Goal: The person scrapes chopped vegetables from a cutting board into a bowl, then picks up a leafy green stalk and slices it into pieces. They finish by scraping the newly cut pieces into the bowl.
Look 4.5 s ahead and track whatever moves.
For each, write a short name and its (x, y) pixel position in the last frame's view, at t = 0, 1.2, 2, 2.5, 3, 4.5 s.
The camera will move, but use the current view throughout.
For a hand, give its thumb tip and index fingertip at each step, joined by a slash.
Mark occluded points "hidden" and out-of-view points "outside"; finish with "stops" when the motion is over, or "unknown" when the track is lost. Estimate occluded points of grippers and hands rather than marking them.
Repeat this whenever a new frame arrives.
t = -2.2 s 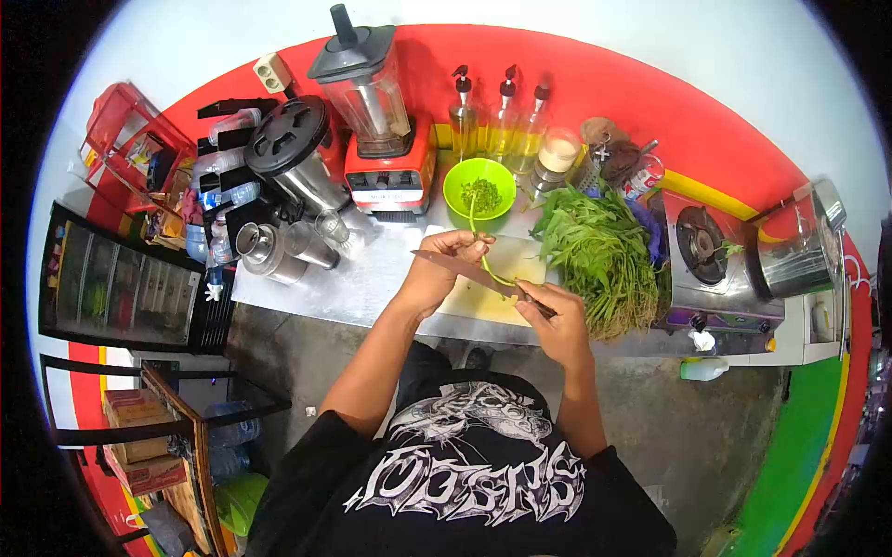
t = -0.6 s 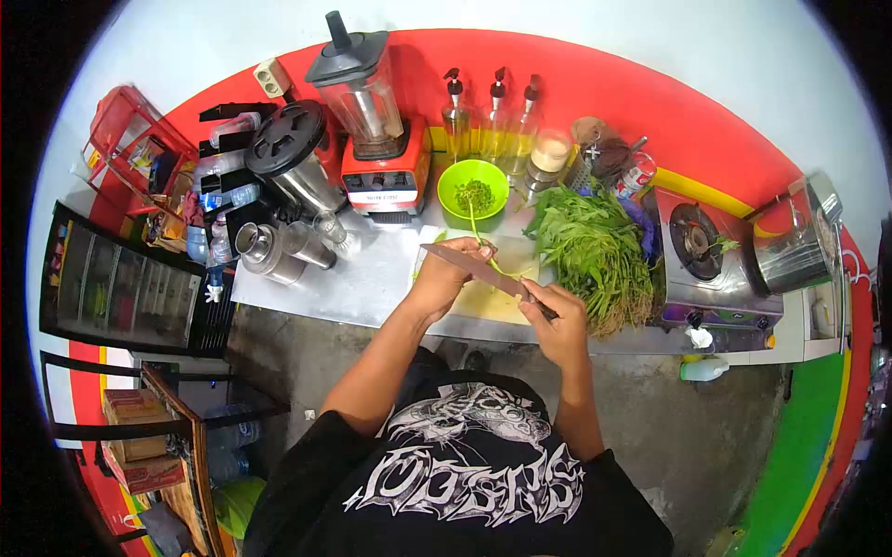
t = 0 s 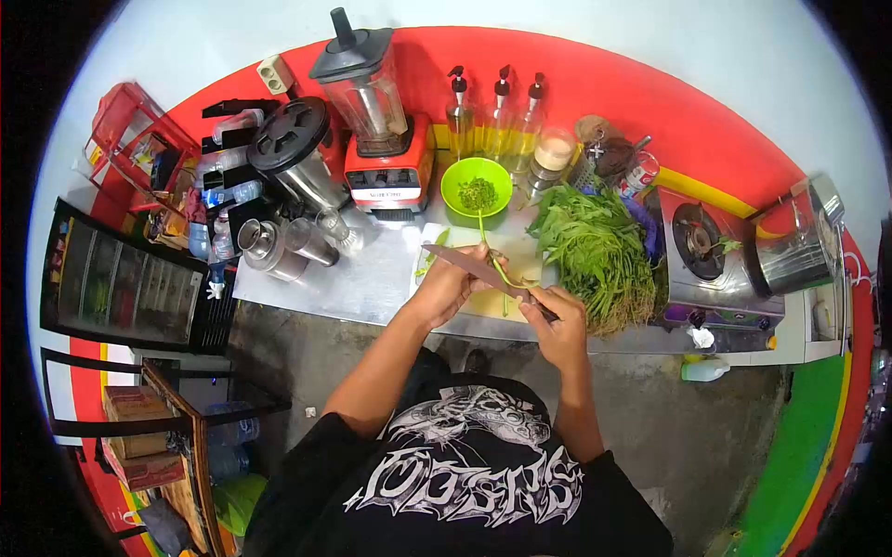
kitchen knife with dark handle: (488, 276) (487, 271) (481, 267) (488, 254) (481, 256) (542, 248)
long green vegetable stalk: (493, 263) (504, 274) (506, 275) (505, 262) (500, 266) (436, 245)
left hand: (487, 246)/(499, 254) (492, 253)/(505, 260) (486, 242)/(493, 249) (480, 253)/(496, 256) (502, 277)/(502, 287) (436, 259)/(432, 257)
right hand: (523, 302)/(529, 281) (522, 298)/(526, 275) (513, 293)/(517, 272) (518, 286)/(523, 263) (516, 293)/(524, 263) (558, 279)/(567, 260)

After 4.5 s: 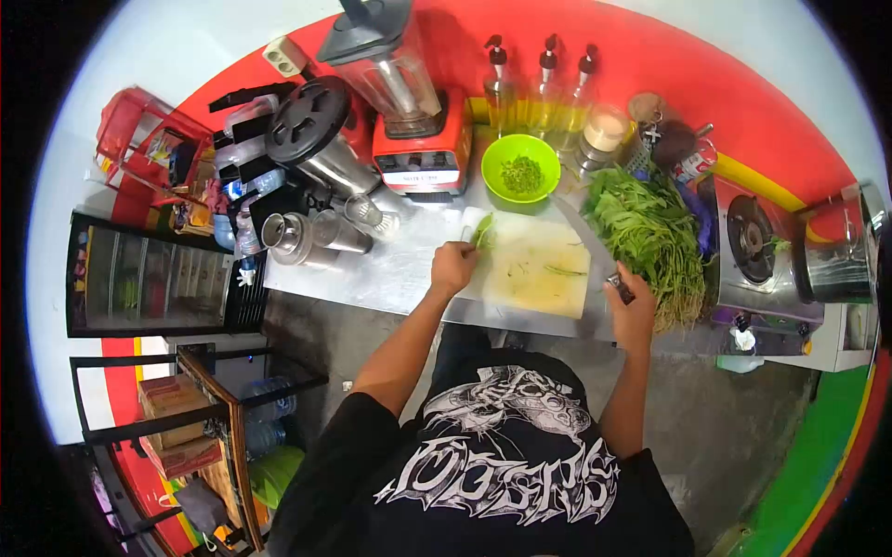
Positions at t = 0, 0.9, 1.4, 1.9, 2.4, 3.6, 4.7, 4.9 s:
kitchen knife with dark handle: (594, 245) (674, 328) (659, 318) (562, 274) (521, 304) stops
long green vegetable stalk: (478, 234) (485, 252) (485, 252) hidden hidden hidden hidden hidden
short green vegetable stalk: (563, 270) (579, 272) (577, 275) (535, 265) (515, 267) (518, 258) (523, 261) (525, 261)
left hand: (478, 249)/(473, 245) (567, 280)/(574, 266) (567, 273)/(569, 265) (528, 253)/(531, 241) (512, 257)/(510, 240) (511, 245)/(501, 226) (518, 252)/(506, 214) (523, 256)/(512, 217)
right hand: (609, 281)/(619, 260) (672, 367)/(686, 354) (658, 357)/(669, 342) (586, 310)/(592, 287) (564, 333)/(568, 306) (566, 326)/(570, 301) stops

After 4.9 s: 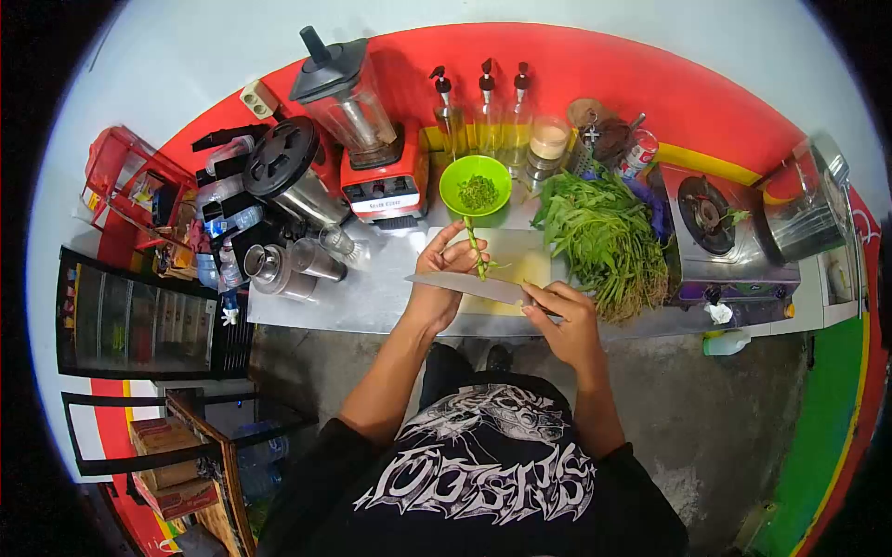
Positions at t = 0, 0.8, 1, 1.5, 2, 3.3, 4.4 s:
kitchen knife with dark handle: (482, 288) (499, 284) (504, 283) (513, 277) (496, 271) (466, 269) (469, 262)
short green vegetable stalk: (474, 248) (482, 243) (488, 244) (488, 234) (482, 241) (479, 259) (481, 260)
left hand: (475, 249)/(463, 219) (483, 243)/(475, 216) (492, 243)/(483, 219) (491, 235)/(484, 213) (484, 236)/(475, 216) (457, 229)/(480, 232) (494, 281)/(497, 294)

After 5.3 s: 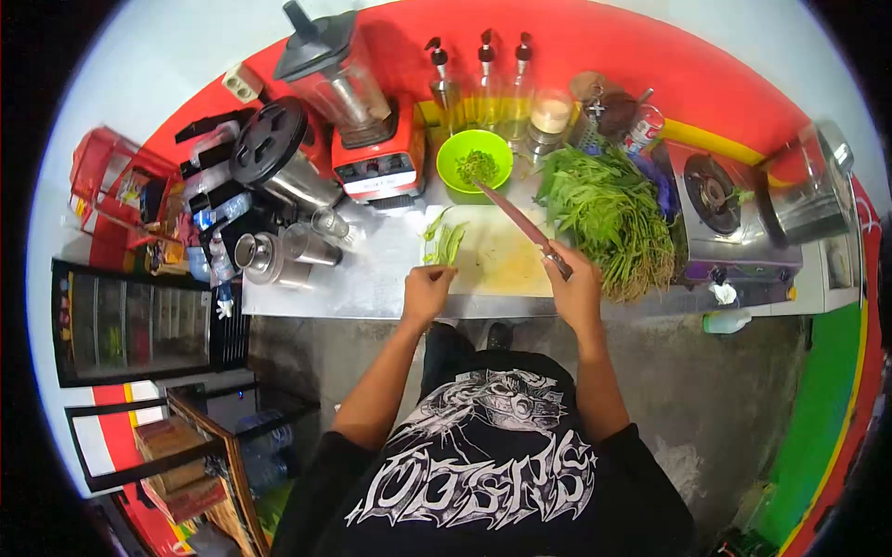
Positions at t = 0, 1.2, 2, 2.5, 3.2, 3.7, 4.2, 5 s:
kitchen knife with dark handle: (524, 224) (507, 246) (515, 256) (519, 248) (515, 253) stops
short green vegetable stalk: (454, 244) (445, 254) (483, 252) (506, 258) (505, 264) (502, 262) stops
left hand: (451, 267)/(450, 272) (436, 255)/(435, 249) (479, 253)/(476, 236) (501, 266)/(510, 254) (495, 275)/(505, 259) (493, 275)/(503, 259) stops
right hand: (547, 258)/(551, 239) (508, 280)/(517, 267) (527, 287)/(531, 274) (520, 279)/(529, 285) (514, 281)/(524, 287) (506, 286)/(520, 291) (506, 290)/(516, 296) (503, 292)/(512, 297)

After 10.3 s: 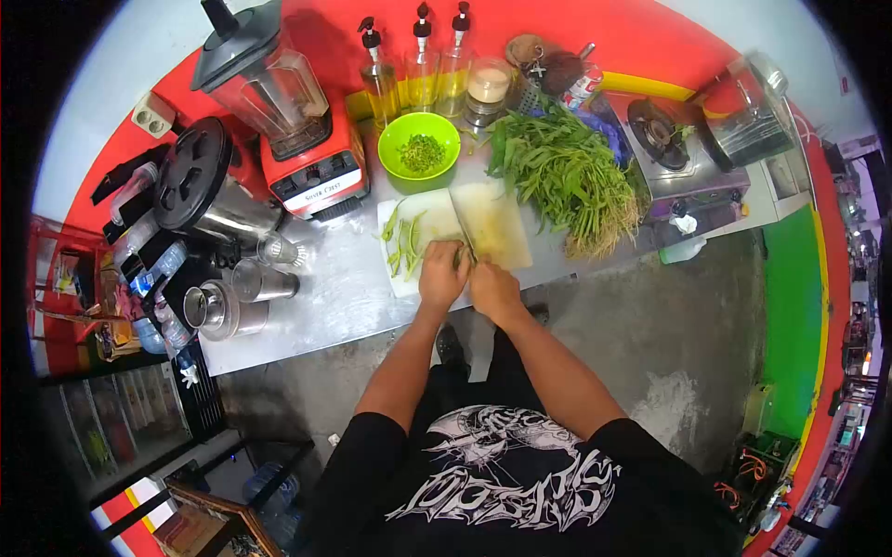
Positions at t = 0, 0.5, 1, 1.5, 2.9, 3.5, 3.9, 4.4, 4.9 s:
left hand: (465, 249)/(462, 242) (458, 248)/(457, 237) (458, 259)/(455, 252) (462, 264)/(459, 257) (455, 262)/(452, 258) stops

